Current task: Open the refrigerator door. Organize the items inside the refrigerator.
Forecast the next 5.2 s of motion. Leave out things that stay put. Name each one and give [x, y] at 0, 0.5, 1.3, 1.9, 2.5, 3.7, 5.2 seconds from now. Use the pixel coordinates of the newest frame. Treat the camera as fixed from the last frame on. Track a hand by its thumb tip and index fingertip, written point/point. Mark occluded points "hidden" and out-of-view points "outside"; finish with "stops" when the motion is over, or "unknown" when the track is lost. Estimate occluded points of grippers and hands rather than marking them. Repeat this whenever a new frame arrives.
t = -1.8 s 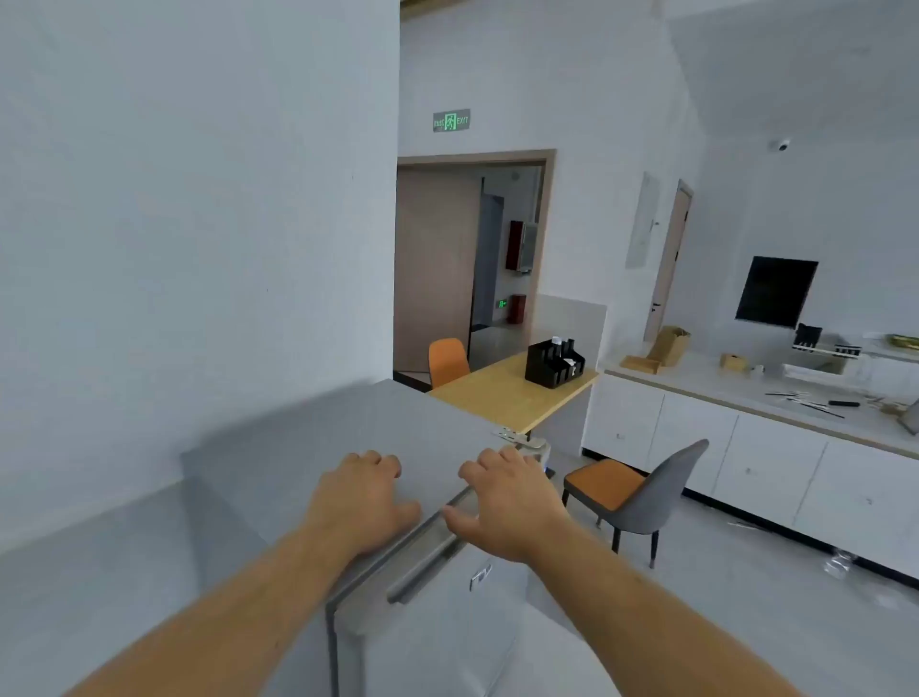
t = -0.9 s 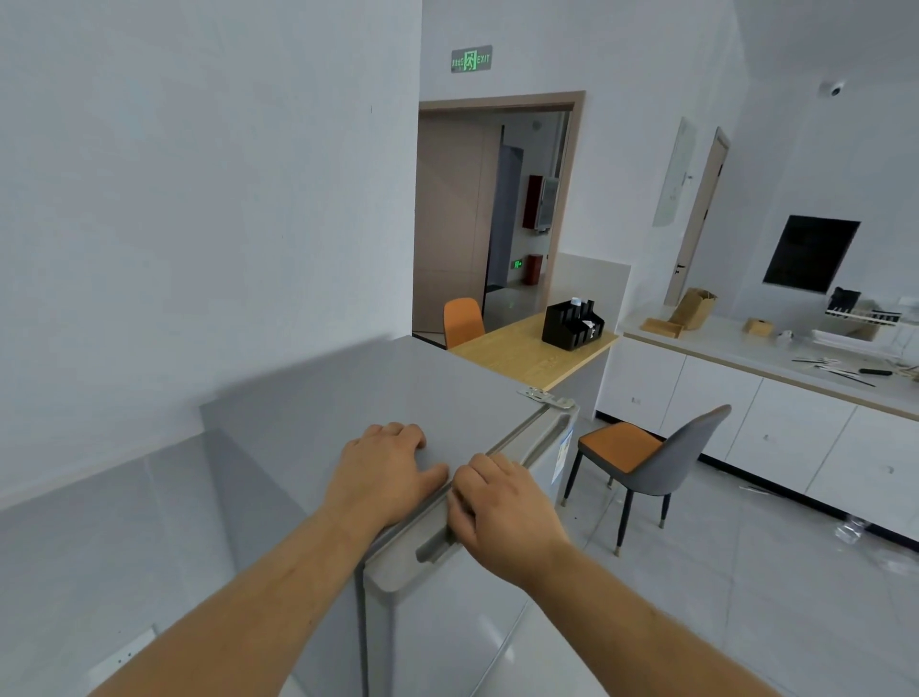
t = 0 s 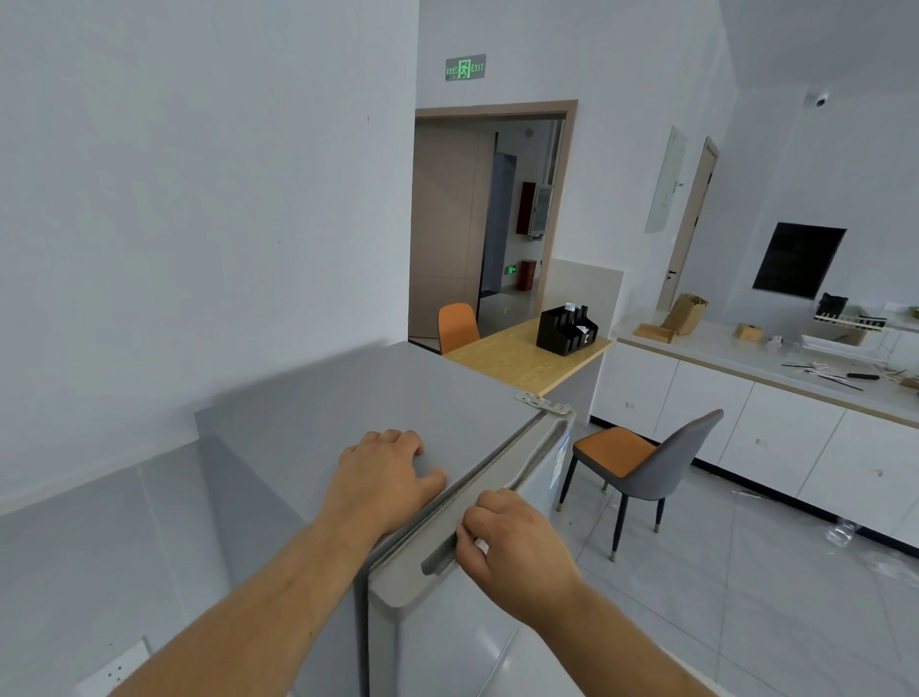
grey mini fridge door: [459, 596] [481, 614] [535, 610] [613, 627] [656, 618] [679, 614] [599, 525]
white food bag with yellow label: hidden hidden [447, 585] [447, 585] [447, 585] [447, 585] [458, 559]
left hand: [440, 467]/[419, 448] [442, 466]/[420, 447] [437, 463]/[420, 449] [437, 465]/[419, 453] [441, 472]/[425, 459] [469, 507]/[457, 486] [470, 566]/[440, 570]
right hand: [460, 526]/[473, 548] [445, 493]/[458, 467] [524, 542]/[534, 466] [663, 591]/[638, 512] [713, 571]/[743, 551] [745, 568]/[740, 507] [460, 550]/[465, 562]

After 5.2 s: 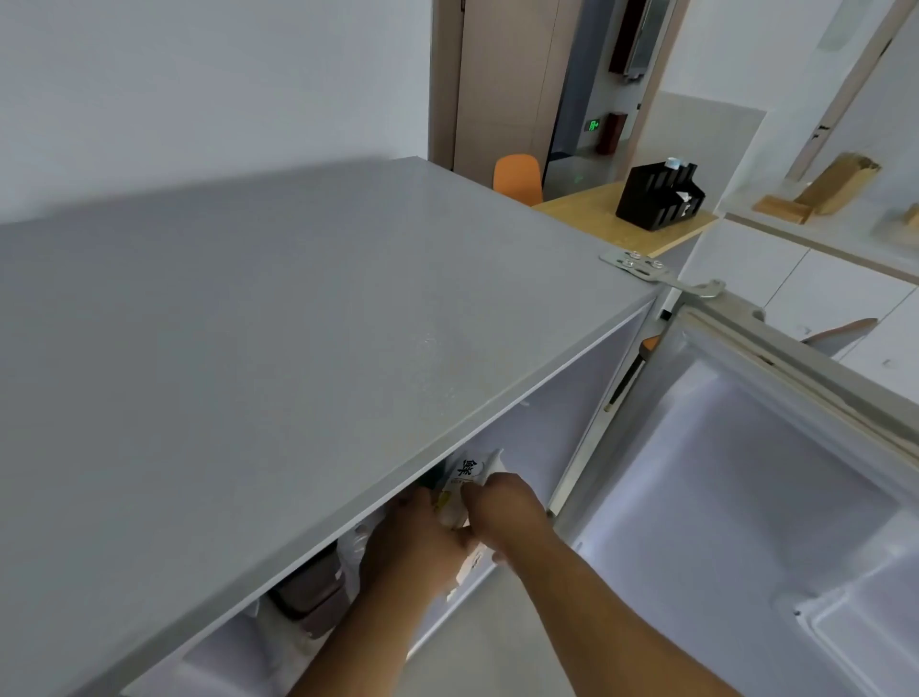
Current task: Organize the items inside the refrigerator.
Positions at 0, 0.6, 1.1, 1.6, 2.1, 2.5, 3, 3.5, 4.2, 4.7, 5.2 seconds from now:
white food bag with yellow label: [467, 503] [486, 473] [480, 454] [477, 470] stops
clear jar with teal lid: [413, 483] [413, 483] [413, 483] [413, 483] [413, 483] [428, 478] [432, 470] [419, 493] stops
clear plastic cup: [355, 558] [355, 558] [355, 558] [355, 558] [355, 558] [355, 558] [355, 558] [355, 558] [355, 558] [375, 555] [421, 529]
left hand: [484, 520]/[438, 512] [529, 509]/[482, 476] [500, 482]/[472, 451] [453, 541]/[449, 520] [415, 545]/[403, 511] [399, 462]/[396, 447] [409, 470]/[405, 463] [464, 547]/[453, 534] [433, 547]/[420, 535] [404, 567]/[381, 544] [416, 532]/[404, 551]
right hand: [473, 489]/[478, 510] [497, 441]/[497, 448] [502, 453]/[495, 445] [472, 542]/[467, 521] [443, 538]/[439, 503] [406, 459]/[447, 394] [410, 480]/[444, 411] [459, 577]/[491, 536] [444, 594]/[469, 532] [396, 548]/[398, 539] [442, 563]/[447, 565]

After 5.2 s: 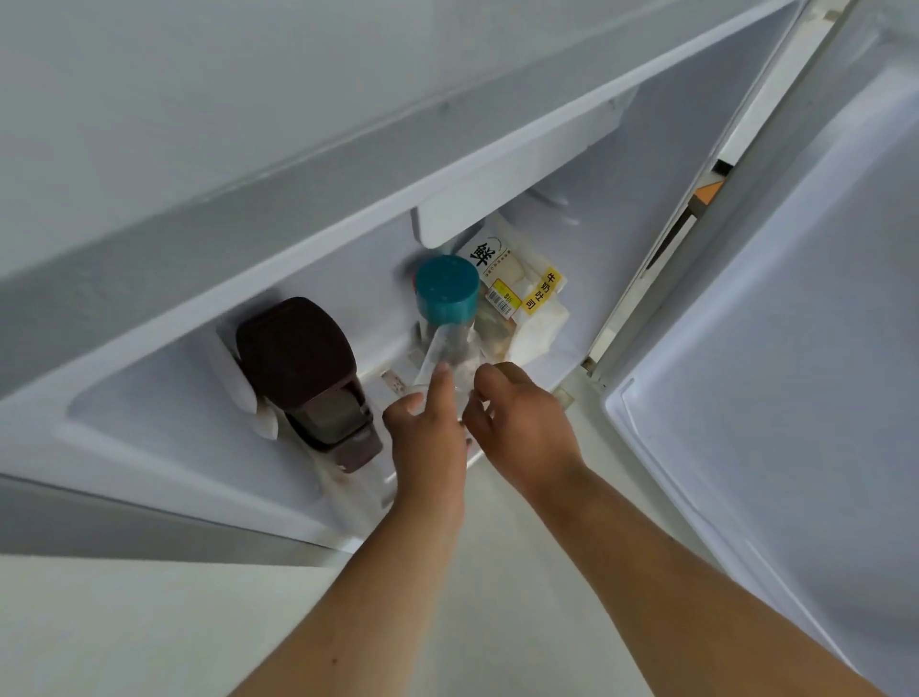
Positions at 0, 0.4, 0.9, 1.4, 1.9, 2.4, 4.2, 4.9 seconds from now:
clear plastic cup: [451, 366] [483, 353] [495, 365] [480, 374] stops
dark brown lidded container: [300, 366] [300, 366] [300, 366] [300, 366] [296, 361] [320, 341] [398, 355] [412, 350]
dark brown lidded container: [342, 440] [342, 440] [342, 440] [342, 440] [342, 440] [342, 440] [342, 440] [313, 406]
left hand: [446, 362]/[434, 389] [464, 370]/[485, 372] [459, 389]/[460, 381] [469, 376]/[460, 373] [357, 379]/[417, 402] [343, 364]/[397, 377] unknown
right hand: [476, 398]/[482, 399] [476, 371]/[504, 355] [463, 388]/[505, 338] [472, 401]/[518, 347] [333, 318]/[363, 345] [357, 319]/[371, 336] [408, 417]/[377, 366] [325, 449]/[295, 386]

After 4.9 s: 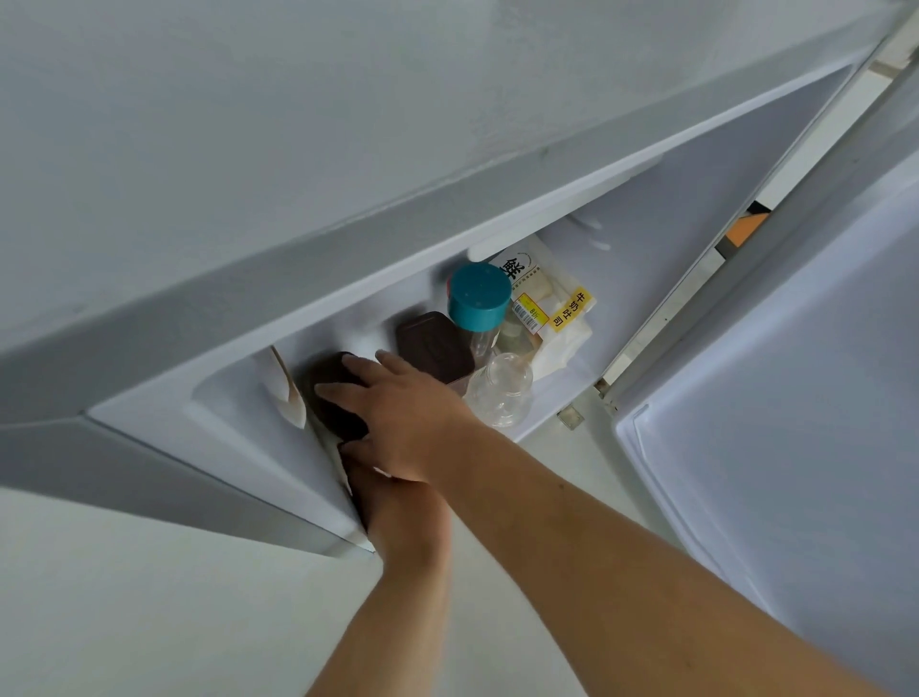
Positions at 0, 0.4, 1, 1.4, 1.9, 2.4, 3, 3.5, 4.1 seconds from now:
clear plastic cup: [500, 389] [500, 389] [500, 389] [501, 390] [559, 399] [585, 441] [602, 464] [634, 516] [711, 642]
clear plastic dome lid: hidden hidden hidden hidden [533, 412] [544, 415] [559, 479] [579, 567] outside
dark brown lidded container: [339, 398] [357, 384] [371, 378] [385, 397] stops
right hand: [344, 441]/[321, 377] [352, 433]/[345, 376] [399, 399]/[395, 361] [492, 400]/[505, 342] [550, 421]/[562, 366] [575, 462]/[596, 404] [599, 479]/[616, 423] [633, 546]/[652, 473] outside/[774, 609]

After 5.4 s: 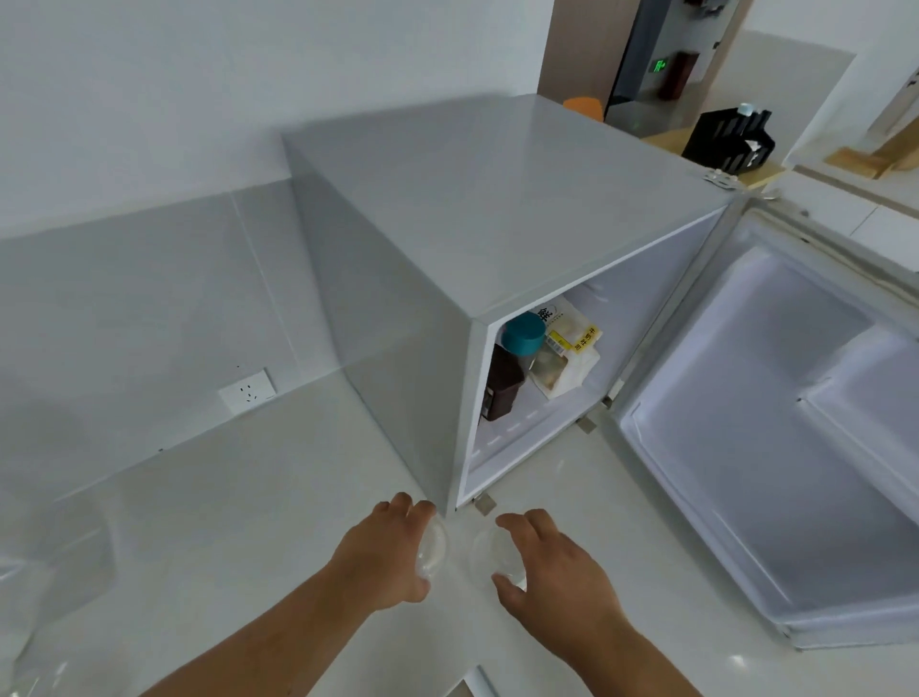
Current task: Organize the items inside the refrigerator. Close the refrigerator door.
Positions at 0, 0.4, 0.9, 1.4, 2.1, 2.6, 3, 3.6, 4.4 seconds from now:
grey mini fridge door: [783, 410] [783, 410] [783, 410] [783, 410] [783, 410] [783, 410] [783, 410] [783, 410] [749, 452]
clear plastic cup: [497, 555] [445, 557] [428, 553] [423, 556] [430, 559] [430, 559] hidden hidden hidden
clear plastic dome lid: [429, 546] [394, 524] [392, 495] [382, 506] [376, 509] [376, 509] [376, 509] hidden hidden
left hand: [427, 583]/[429, 508] [387, 555]/[400, 493] [389, 523]/[404, 466] [375, 534]/[397, 478] [401, 520]/[400, 487] [472, 527]/[461, 504] [587, 516]/[565, 478] [783, 341]/[737, 274] [688, 252]/[654, 218]
right hand: [494, 573]/[499, 517] [434, 561]/[441, 515] [413, 547]/[426, 506] [405, 547]/[420, 510] [429, 548]/[456, 496] [520, 534]/[542, 488] [622, 514]/[633, 469] [859, 336]/[870, 282] outside

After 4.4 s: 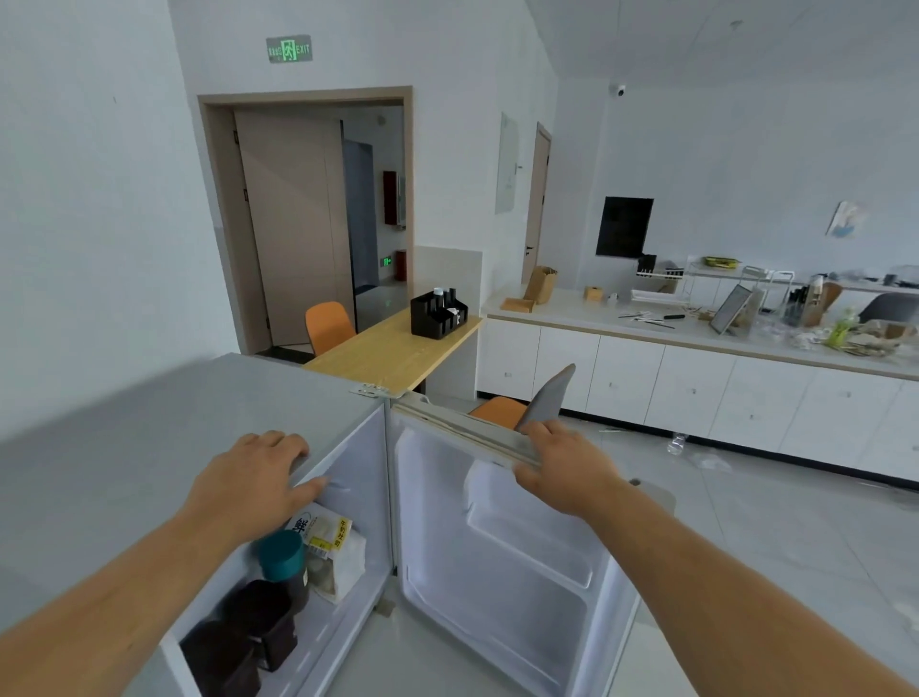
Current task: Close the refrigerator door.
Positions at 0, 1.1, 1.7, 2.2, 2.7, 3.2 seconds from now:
grey mini fridge door: [517, 553] [479, 587] [424, 601] [376, 607] [342, 630] [336, 623]
left hand: [326, 472]/[304, 452] [311, 467]/[298, 454] [299, 458]/[310, 439] [297, 461]/[310, 443] [301, 456]/[313, 441] [304, 455]/[318, 431]
right hand: [516, 465]/[524, 435] [457, 503]/[464, 508] [356, 520]/[360, 520] [317, 545]/[329, 556] [262, 553]/[272, 515] [242, 551]/[260, 505]

